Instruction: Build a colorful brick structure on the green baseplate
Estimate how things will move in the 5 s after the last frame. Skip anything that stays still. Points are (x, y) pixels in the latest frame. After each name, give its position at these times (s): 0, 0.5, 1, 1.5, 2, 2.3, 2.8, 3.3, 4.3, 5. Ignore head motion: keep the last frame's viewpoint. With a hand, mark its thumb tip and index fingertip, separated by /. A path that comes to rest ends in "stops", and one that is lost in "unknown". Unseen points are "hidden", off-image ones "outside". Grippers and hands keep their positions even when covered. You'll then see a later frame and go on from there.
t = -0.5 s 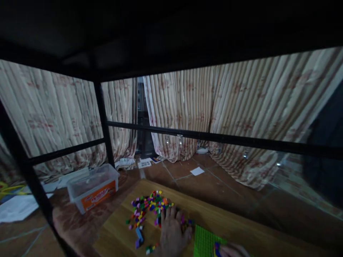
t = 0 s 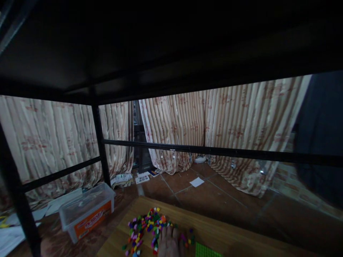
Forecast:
left hand: (178, 240)/(179, 237) (178, 245)/(182, 239) outside outside outside outside outside outside/(212, 255) outside outside

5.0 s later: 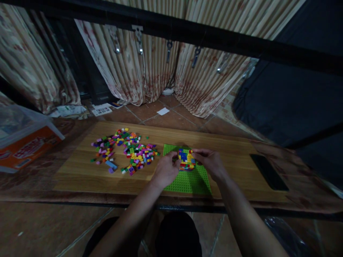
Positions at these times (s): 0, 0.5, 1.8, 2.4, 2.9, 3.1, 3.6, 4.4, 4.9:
left hand: (179, 160)/(181, 155) (175, 157)/(176, 152) (116, 135)/(118, 135) (157, 141)/(154, 141) (160, 142)/(157, 142) (160, 143)/(157, 142) (161, 145)/(159, 144) (135, 135)/(134, 136) (159, 148)/(158, 154)
right hand: (192, 153)/(191, 151) (197, 155)/(195, 151) (154, 145)/(150, 144) (195, 153)/(196, 152) (192, 151)/(193, 150) (193, 151)/(193, 150) (190, 151)/(191, 151) (161, 156)/(157, 155) (160, 155)/(155, 155)

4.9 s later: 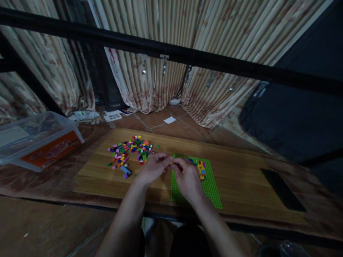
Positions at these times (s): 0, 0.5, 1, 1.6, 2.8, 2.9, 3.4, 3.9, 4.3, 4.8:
small yellow-orange brick: (171, 163) (197, 173) (204, 169) (204, 168) hidden hidden hidden hidden hidden hidden
left hand: (175, 158)/(173, 163) (201, 175)/(195, 174) (191, 161)/(187, 161) (188, 162)/(187, 162) (190, 162)/(188, 162) (189, 163)/(188, 162) (187, 166)/(190, 165) (196, 172)/(200, 169) stops
right hand: (174, 164)/(169, 164) (198, 177)/(197, 177) (208, 169)/(205, 167) (208, 169)/(203, 166) (209, 167)/(204, 166) (201, 168)/(196, 165) (210, 166)/(206, 166) (204, 168)/(198, 166) (206, 164)/(203, 162) (200, 164)/(200, 162)

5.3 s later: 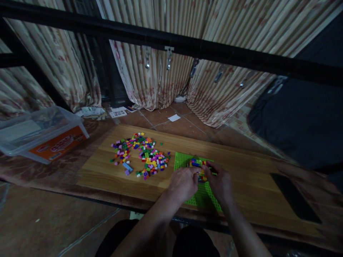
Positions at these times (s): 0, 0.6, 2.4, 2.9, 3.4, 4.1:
orange brick: hidden hidden (185, 150) (202, 165) (201, 169) (202, 168)
right hand: (203, 165)/(204, 163) (209, 165)/(205, 166) (182, 155)/(183, 147) (203, 170)/(202, 163) (201, 174)/(200, 165) (212, 172)/(210, 166)

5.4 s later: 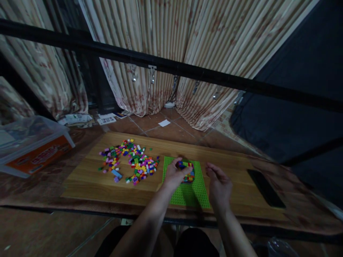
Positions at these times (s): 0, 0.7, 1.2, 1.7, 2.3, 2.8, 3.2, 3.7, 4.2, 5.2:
dark green brick: hidden hidden hidden (168, 141) (212, 164) (200, 174) (194, 175) stops
left hand: (192, 168)/(184, 160) (139, 151)/(145, 151) (151, 155)/(158, 155) (146, 151)/(151, 151) (178, 159)/(178, 158) (181, 162)/(181, 160) (181, 163)/(182, 162) (189, 170)/(185, 162) (192, 178)/(188, 162) (144, 152)/(142, 149)
right hand: (208, 168)/(206, 166) (135, 147)/(132, 144) (129, 152)/(126, 150) (169, 141)/(169, 137) (214, 162)/(209, 161) (200, 175)/(198, 173) (195, 175)/(194, 172) (194, 174)/(196, 171) (193, 174)/(194, 171) (173, 173)/(171, 173)

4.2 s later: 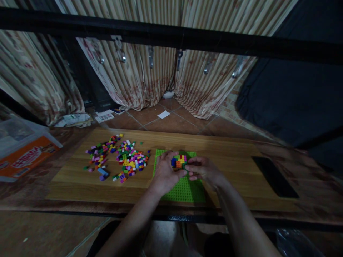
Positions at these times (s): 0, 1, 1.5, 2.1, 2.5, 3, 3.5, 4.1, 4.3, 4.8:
lime green brick: hidden hidden hidden hidden hidden (124, 159) (144, 154) (170, 162) stops
left hand: (184, 171)/(180, 155) (127, 147)/(127, 145) (111, 149)/(111, 148) (120, 163)/(130, 152) (118, 165)/(128, 157) (124, 161)/(128, 158) (143, 158)/(146, 153) (173, 165)/(169, 161) (175, 164)/(170, 160) (166, 158)/(168, 158)
right hand: (184, 167)/(187, 164) (158, 169)/(155, 169) (143, 170)/(138, 166) (145, 172)/(140, 170) (144, 173)/(139, 172) (142, 175)/(137, 173) (166, 153)/(162, 151) (195, 143)/(194, 142) (197, 143)/(195, 142) (182, 151)/(185, 145)

